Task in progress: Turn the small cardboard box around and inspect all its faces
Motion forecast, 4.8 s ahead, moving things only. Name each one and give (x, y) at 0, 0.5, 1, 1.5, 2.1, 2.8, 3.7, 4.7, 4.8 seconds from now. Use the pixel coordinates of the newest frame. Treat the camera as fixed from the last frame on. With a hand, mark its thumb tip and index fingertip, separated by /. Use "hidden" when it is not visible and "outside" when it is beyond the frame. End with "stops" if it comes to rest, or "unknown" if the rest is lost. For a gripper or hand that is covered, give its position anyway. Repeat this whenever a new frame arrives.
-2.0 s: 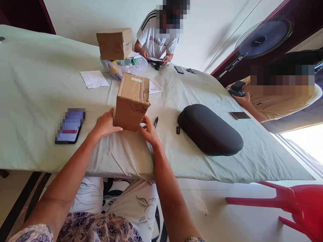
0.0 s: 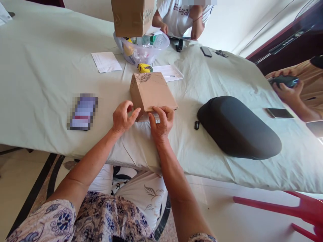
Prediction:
small cardboard box with scribbled corner: (152, 95) (152, 95) (147, 92) (157, 91) (151, 92) (147, 89) (144, 89) (155, 97) (156, 95)
left hand: (141, 109)/(134, 108) (144, 111)/(146, 101) (131, 103)/(134, 95) (131, 101)/(133, 100) (132, 100)/(128, 103) (140, 110)/(120, 88) (147, 114)/(120, 89) (130, 111)/(126, 85) (129, 110)/(124, 85)
right hand: (152, 113)/(153, 108) (157, 111)/(157, 108) (164, 109)/(162, 106) (160, 113)/(174, 99) (147, 117)/(161, 102) (142, 119)/(154, 101) (139, 119)/(147, 103) (183, 108)/(176, 116) (183, 108)/(175, 115)

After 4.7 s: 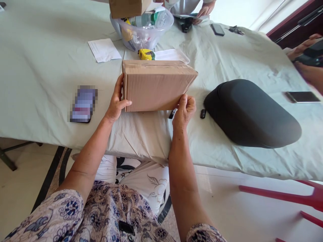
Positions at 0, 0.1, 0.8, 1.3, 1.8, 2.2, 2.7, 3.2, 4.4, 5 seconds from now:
small cardboard box with scribbled corner: (156, 85) (157, 82) (148, 81) (149, 84) (145, 84) (146, 89) (140, 89) (141, 90) (146, 87) (146, 84)
left hand: (130, 102)/(124, 74) (129, 101)/(123, 74) (128, 96)/(118, 76) (143, 102)/(116, 79) (131, 91)/(116, 87) (129, 90)/(118, 86) (133, 92)/(109, 79) (132, 91)/(112, 80) (152, 110)/(140, 89) (135, 97)/(136, 85)
right hand: (187, 95)/(180, 104) (187, 95)/(179, 104) (172, 99)/(172, 103) (148, 102)/(172, 94) (162, 97)/(166, 100) (164, 98)/(177, 92) (160, 100)/(160, 98) (155, 103)/(162, 98) (174, 94)/(176, 92) (166, 96)/(165, 102)

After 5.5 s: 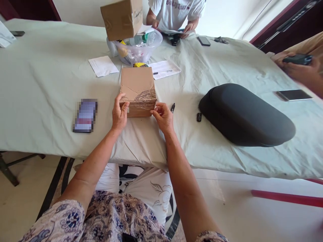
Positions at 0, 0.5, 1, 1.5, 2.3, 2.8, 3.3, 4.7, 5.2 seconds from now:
small cardboard box with scribbled corner: (138, 91) (139, 86) (151, 87) (143, 89) (147, 85) (141, 84) (140, 92) (149, 82) (136, 79)
right hand: (150, 111)/(154, 107) (149, 110)/(156, 99) (140, 114)/(167, 93) (144, 117)/(155, 96) (161, 112)/(159, 96) (150, 111)/(154, 98) (153, 107)/(149, 105) (151, 107)/(153, 98) (168, 114)/(167, 109)

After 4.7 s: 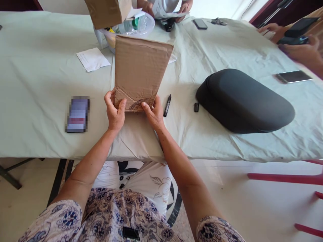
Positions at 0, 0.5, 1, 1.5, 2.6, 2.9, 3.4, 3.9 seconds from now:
small cardboard box with scribbled corner: (141, 74) (126, 71) (128, 70) (131, 69) (130, 70) (129, 70) (133, 72) (135, 72)
black marker pen: (167, 106) (167, 103) (167, 94) (158, 109) (171, 98) (163, 102) stops
left hand: (124, 100)/(114, 91) (117, 96)/(106, 86) (117, 95)/(108, 85) (119, 94)/(110, 85) (118, 95)/(109, 84) (118, 95)/(109, 83) (119, 96)/(111, 84) (100, 98)/(88, 88)
right hand: (144, 102)/(146, 91) (164, 107)/(163, 102) (163, 98)/(163, 87) (151, 107)/(149, 103) (167, 96)/(167, 92) (154, 107)/(160, 100) (141, 110)/(148, 90) (143, 108)/(146, 92)

